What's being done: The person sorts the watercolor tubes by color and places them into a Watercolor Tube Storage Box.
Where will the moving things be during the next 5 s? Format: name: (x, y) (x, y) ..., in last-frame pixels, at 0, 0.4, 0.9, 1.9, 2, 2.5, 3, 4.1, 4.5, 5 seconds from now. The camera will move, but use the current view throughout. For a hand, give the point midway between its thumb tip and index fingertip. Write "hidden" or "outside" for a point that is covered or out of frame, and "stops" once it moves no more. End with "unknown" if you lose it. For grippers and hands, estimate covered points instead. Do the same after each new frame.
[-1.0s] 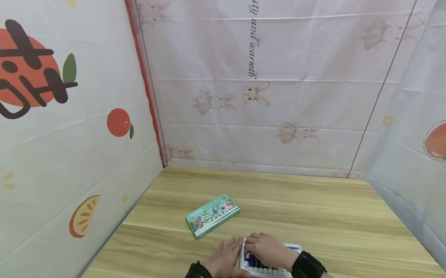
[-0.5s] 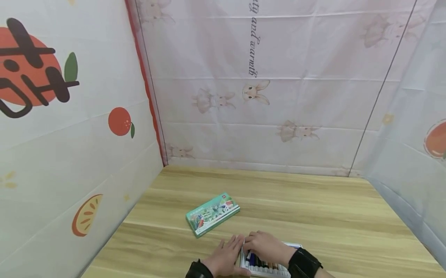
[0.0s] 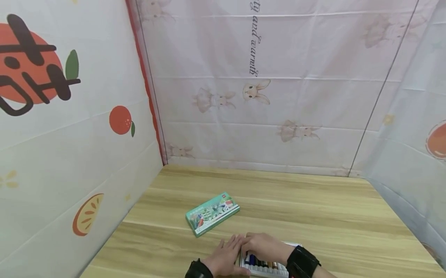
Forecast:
white tray of paint tubes: (271, 258) (271, 258) (271, 258) (275, 248) (274, 243) (273, 232) stops
dark blue paint tube: (247, 259) (247, 260) (248, 260) hidden hidden hidden hidden (258, 233) stops
right hand: (241, 255) (242, 254) (244, 253) (273, 260) (272, 253) (268, 239) (261, 237) (258, 235) (256, 230) (254, 227)

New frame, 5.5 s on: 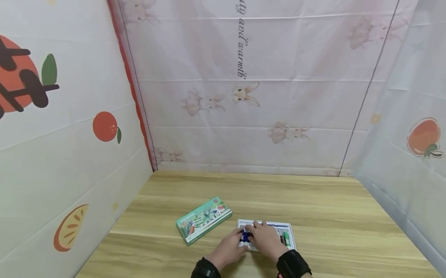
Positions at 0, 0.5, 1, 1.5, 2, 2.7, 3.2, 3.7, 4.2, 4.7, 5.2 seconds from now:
left hand: (243, 239) (246, 243) (247, 247) (247, 248) (247, 249) (247, 247) (247, 245) (247, 245) (253, 247) (251, 244) (248, 242)
right hand: (244, 231) (244, 232) (242, 231) (246, 231) (247, 232) (248, 233) (250, 235) (251, 235) (271, 235) (270, 243) (270, 244)

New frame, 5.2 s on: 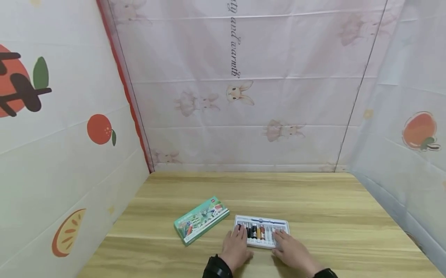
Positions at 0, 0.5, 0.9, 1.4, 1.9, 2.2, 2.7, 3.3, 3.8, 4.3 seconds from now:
green watercolor box sleeve: (201, 221) (201, 221) (201, 221) (201, 221) (201, 221) (201, 221) (201, 221) (202, 219) (199, 227) (199, 233)
left hand: (247, 241) (247, 242) (244, 243) (250, 242) (249, 241) (255, 243) (255, 242) (189, 230) (179, 239) (175, 243)
right hand: (269, 242) (269, 241) (269, 242) (269, 242) (269, 242) (266, 239) (255, 240) (256, 242) (278, 241) (272, 240)

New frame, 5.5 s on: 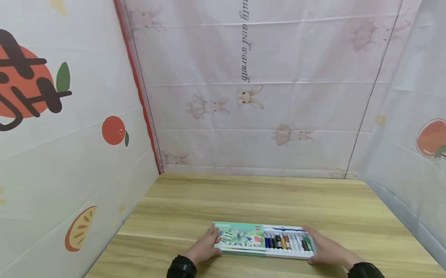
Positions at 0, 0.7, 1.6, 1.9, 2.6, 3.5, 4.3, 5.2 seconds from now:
white tray of paint tubes: (286, 242) (295, 242) (292, 242) (289, 242) (283, 242) (277, 242) (274, 242) (269, 241)
right hand: (300, 242) (318, 243) (315, 243) (312, 244) (306, 243) (300, 243) (297, 243) (292, 243)

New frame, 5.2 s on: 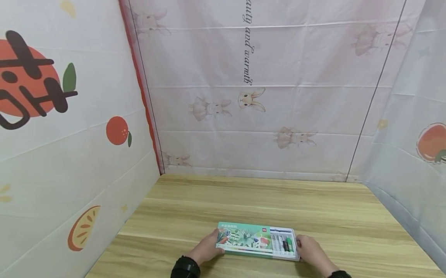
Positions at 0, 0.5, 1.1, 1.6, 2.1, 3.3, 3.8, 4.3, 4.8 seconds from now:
white tray of paint tubes: (270, 242) (267, 242) (264, 242) (262, 242) (261, 241) (257, 241) (256, 241) (254, 241) (251, 240)
right hand: (293, 245) (290, 244) (287, 244) (285, 244) (284, 244) (281, 245) (279, 244) (276, 243) (273, 244)

